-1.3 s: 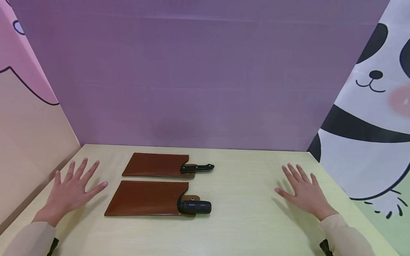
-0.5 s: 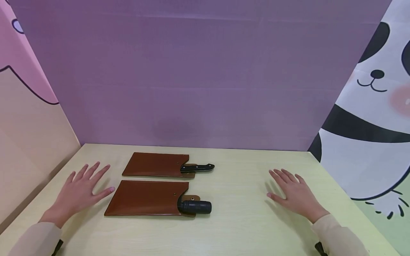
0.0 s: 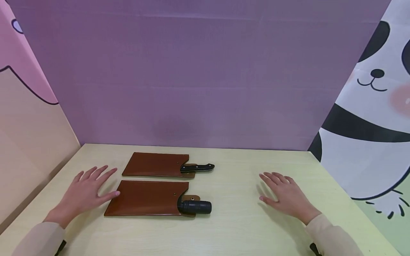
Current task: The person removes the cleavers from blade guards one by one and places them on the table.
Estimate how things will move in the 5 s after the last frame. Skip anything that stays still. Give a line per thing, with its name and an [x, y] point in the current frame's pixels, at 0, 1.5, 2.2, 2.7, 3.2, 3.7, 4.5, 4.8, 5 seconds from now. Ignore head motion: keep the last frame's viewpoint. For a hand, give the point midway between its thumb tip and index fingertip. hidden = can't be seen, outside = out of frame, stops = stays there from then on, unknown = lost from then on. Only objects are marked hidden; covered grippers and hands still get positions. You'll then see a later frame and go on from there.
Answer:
left hand: [129, 179] [154, 188] [163, 191] [167, 193] [166, 197] stops
right hand: [266, 184] [232, 197] [216, 199] [207, 200] [202, 203] stops

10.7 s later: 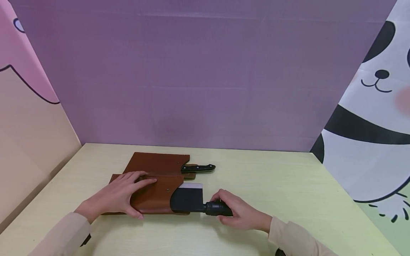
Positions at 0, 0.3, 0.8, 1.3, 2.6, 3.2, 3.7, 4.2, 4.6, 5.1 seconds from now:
black cleaver with round handle: [193, 203] [195, 203] [197, 202] [200, 202] [207, 202] [211, 202] [215, 202] [221, 201] [228, 201] [237, 202]
brown leather blade guard: [143, 194] [142, 194] [140, 194] [137, 194] [131, 195] [128, 194] [125, 195] [126, 196] [129, 196] [133, 196]
left hand: [161, 196] [160, 196] [158, 195] [156, 195] [150, 195] [146, 195] [145, 195] [146, 196] [148, 196] [152, 197]
right hand: [222, 207] [223, 207] [226, 207] [230, 207] [237, 207] [241, 208] [245, 207] [251, 207] [257, 208] [265, 209]

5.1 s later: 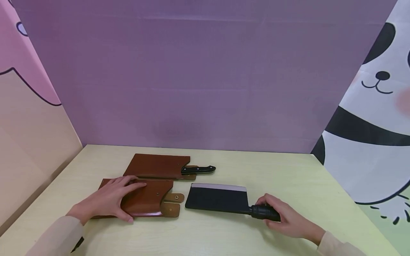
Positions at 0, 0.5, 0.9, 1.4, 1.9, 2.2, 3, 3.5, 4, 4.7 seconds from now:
black cleaver with round handle: [237, 203] [246, 203] [251, 202] [254, 205] [256, 207] [256, 206] [256, 205] [255, 204] [254, 204] [250, 204]
brown leather blade guard: [133, 198] [137, 198] [140, 197] [143, 198] [145, 200] stops
left hand: [152, 198] [155, 198] [157, 198] [159, 199] [162, 200] [162, 200] [162, 200] [163, 200] [162, 200] [162, 196]
right hand: [266, 210] [274, 210] [280, 210] [284, 213] [286, 214] [286, 213] [285, 210] [284, 208] [283, 208] [283, 202]

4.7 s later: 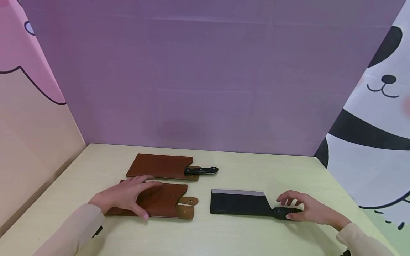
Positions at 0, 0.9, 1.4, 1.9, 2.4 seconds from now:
left hand: [165, 197] [170, 183] [172, 177] [175, 171] [175, 164]
right hand: [286, 205] [258, 193] [240, 187] [228, 180] [221, 172]

